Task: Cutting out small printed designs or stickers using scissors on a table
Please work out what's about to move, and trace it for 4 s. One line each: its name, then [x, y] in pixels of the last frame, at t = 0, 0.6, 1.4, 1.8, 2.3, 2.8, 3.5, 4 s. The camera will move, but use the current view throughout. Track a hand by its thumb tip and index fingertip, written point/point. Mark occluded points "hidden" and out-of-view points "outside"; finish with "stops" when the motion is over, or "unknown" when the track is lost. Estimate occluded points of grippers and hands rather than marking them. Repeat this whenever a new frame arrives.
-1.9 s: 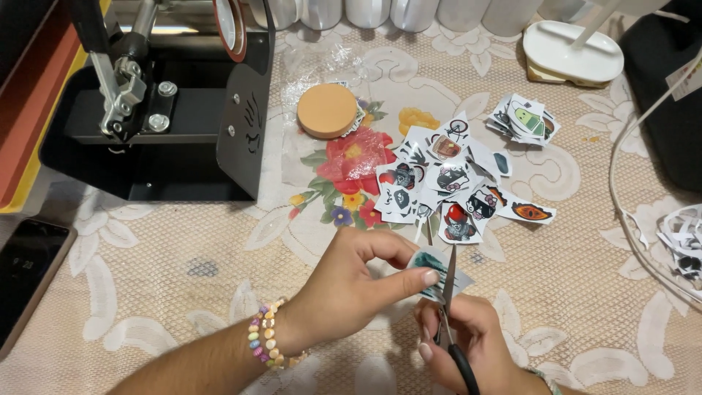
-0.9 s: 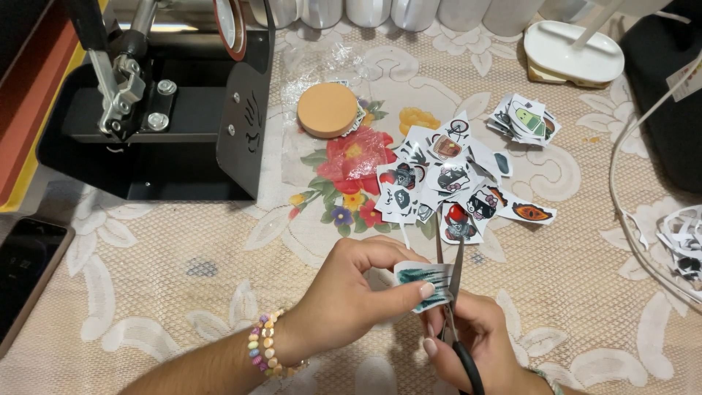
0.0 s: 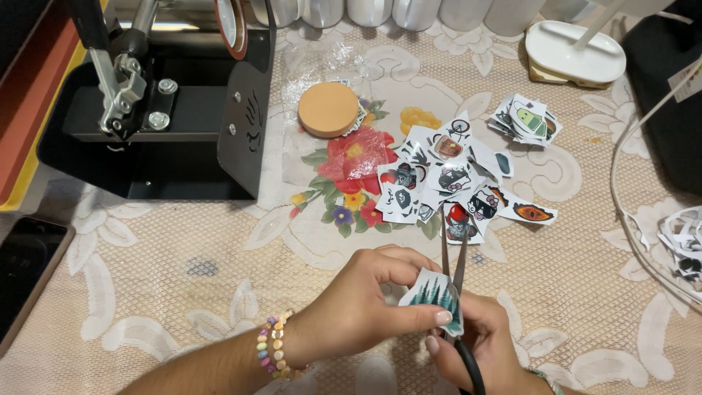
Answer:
black-handled scissors: [453, 311] [453, 308] [451, 304] [455, 303] [453, 305] [455, 309] [437, 318] [426, 322]
teal pine forest sticker: [434, 300] [431, 295] [423, 272] [429, 271] [430, 264] [435, 272] [421, 280] [413, 287]
left hand: [446, 319]/[436, 313] [442, 311]/[434, 306] [421, 274]/[411, 277] [429, 275]/[428, 265] [429, 273]/[431, 269] [431, 282]/[424, 293] [412, 290]/[408, 283] [406, 294]/[398, 294]
right hand: [429, 336]/[439, 336] [428, 330]/[424, 321] [425, 332]/[441, 336] [425, 327]/[443, 331] [424, 333]/[441, 337] [425, 330]/[441, 330] [414, 343]/[434, 348] [407, 355]/[433, 352]

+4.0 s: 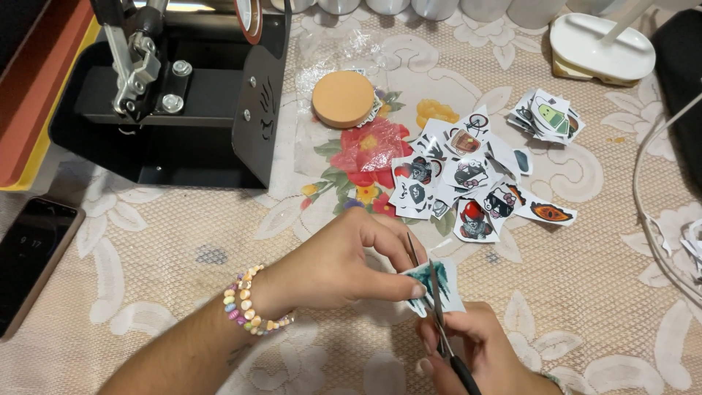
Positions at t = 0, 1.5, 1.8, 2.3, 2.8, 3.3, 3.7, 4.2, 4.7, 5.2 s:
black-handled scissors: [439, 321] [455, 316] [458, 315] [464, 312] [469, 309] [470, 307] [470, 304] [468, 305] [461, 311] [468, 309]
teal pine forest sticker: [431, 285] [429, 288] [437, 293] [450, 299] [461, 307] [462, 305] [454, 294] [446, 287] [428, 276] [441, 264]
left hand: [424, 292]/[414, 292] [435, 315]/[433, 301] [439, 273]/[432, 279] [442, 290]/[431, 294] [451, 317]/[431, 312] [450, 313]/[431, 309] [440, 291]/[434, 289] [437, 275]/[432, 276] [433, 258]/[425, 259] [445, 271]/[435, 274]
right hand: [419, 354]/[445, 352] [430, 339]/[449, 345] [433, 339]/[450, 342] [441, 336]/[449, 339] [442, 334]/[450, 337] [443, 329]/[451, 332] [443, 328]/[444, 323] [439, 329]/[456, 335] [432, 335]/[449, 342] [439, 333]/[452, 335]

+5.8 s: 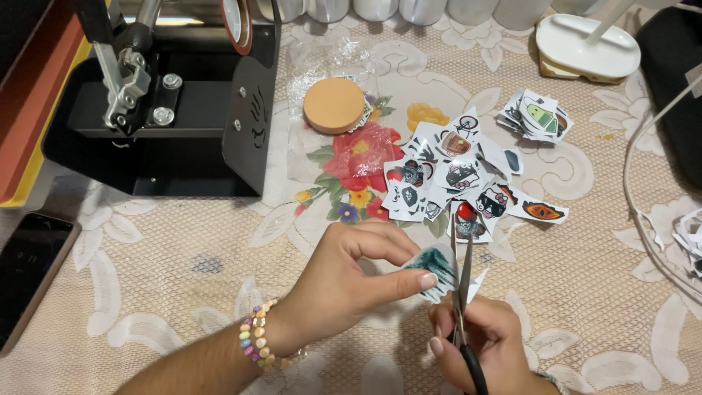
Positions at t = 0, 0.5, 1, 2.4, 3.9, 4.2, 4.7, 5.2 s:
black-handled scissors: [458, 312] [449, 319] [447, 323] [455, 316] [454, 315] [461, 311] [468, 309] [469, 308]
teal pine forest sticker: [431, 272] [424, 270] [422, 275] [430, 278] [428, 282] [436, 287] [451, 304] [459, 311]
left hand: [436, 280]/[428, 278] [430, 273]/[420, 266] [432, 281]/[425, 276] [434, 285]/[426, 286] [432, 271]/[430, 270] [432, 277]/[427, 278] [442, 300]/[439, 297] [448, 317]/[439, 309]
right hand: [431, 338]/[449, 340] [424, 342]/[442, 349] [419, 343]/[440, 354] [427, 342]/[446, 344] [427, 342]/[445, 344] [432, 334]/[447, 341] [439, 332]/[452, 337] [441, 329]/[459, 342]

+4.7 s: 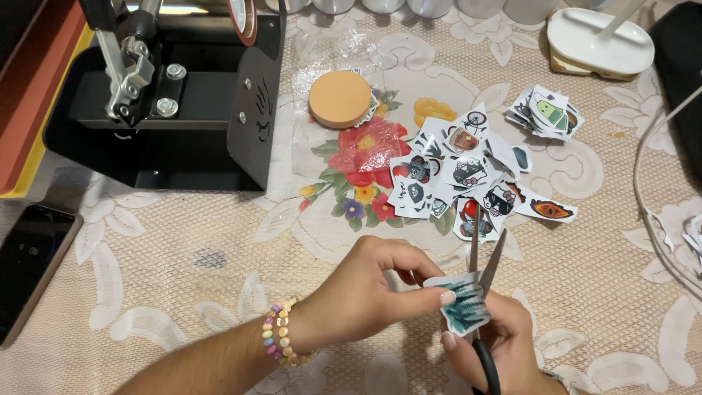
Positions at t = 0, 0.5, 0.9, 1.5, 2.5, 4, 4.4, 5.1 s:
black-handled scissors: [476, 307] [477, 307] [478, 303] [467, 309] [470, 310] [454, 319] [461, 316] [460, 314]
teal pine forest sticker: [460, 303] [468, 310] [464, 303] [435, 278] [443, 275] [427, 286] [438, 298] [434, 283]
left hand: [451, 298]/[448, 295] [456, 315]/[447, 307] [452, 301]/[447, 294] [436, 266]/[431, 264] [446, 277]/[435, 290] [433, 291]/[426, 293] [439, 308]/[405, 313] [432, 288]/[425, 286]
right hand: [446, 330]/[459, 336] [448, 327]/[466, 341] [447, 327]/[446, 323] [437, 334]/[455, 341] [441, 334]/[454, 334] [429, 341]/[451, 346] [433, 338]/[450, 346] [433, 337]/[452, 343]

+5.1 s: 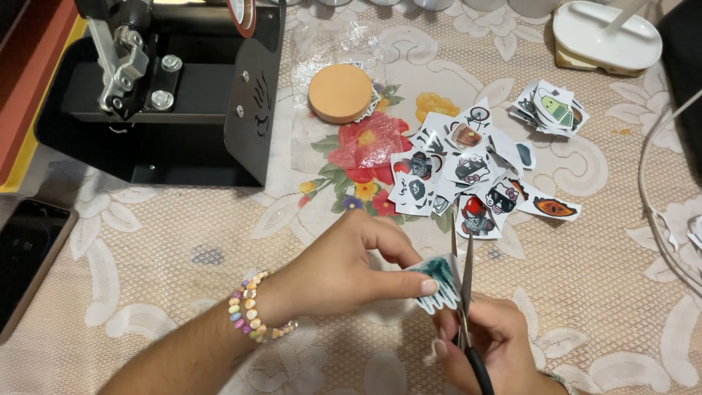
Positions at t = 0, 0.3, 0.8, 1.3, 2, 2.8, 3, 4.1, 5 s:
teal pine forest sticker: [435, 283] [431, 278] [432, 289] [431, 289] [435, 293] [445, 297] [443, 292] [439, 298] [435, 301]
left hand: [434, 288]/[426, 286] [435, 277]/[427, 276] [438, 290]/[432, 290] [437, 289]/[426, 288] [443, 296]/[437, 295] [444, 305]/[430, 304] [441, 296]/[435, 293] [441, 297]/[439, 294] [441, 301]/[436, 301]

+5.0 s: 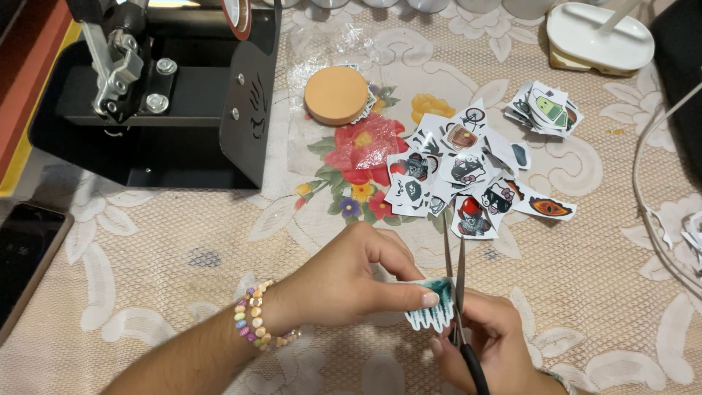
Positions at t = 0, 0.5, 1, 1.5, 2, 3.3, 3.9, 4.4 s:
black-handled scissors: [456, 312] [458, 309] [460, 307] [459, 307] [456, 308] [498, 279] [462, 324] [453, 335]
teal pine forest sticker: [431, 302] [435, 300] [427, 288] [422, 278] [420, 267] [441, 272] [448, 247] [455, 277]
left hand: [438, 302]/[433, 302] [439, 301]/[434, 300] [433, 284]/[426, 289] [432, 272]/[401, 288] [428, 263]/[398, 282] [434, 275]/[429, 264] [436, 258]/[418, 277] [440, 283]/[411, 303]
right hand: [430, 334]/[448, 340] [429, 332]/[439, 331] [431, 330]/[452, 341] [431, 330]/[450, 340] [430, 330]/[446, 340] [449, 296]/[471, 296] [428, 367]/[443, 345] [416, 381]/[438, 366]

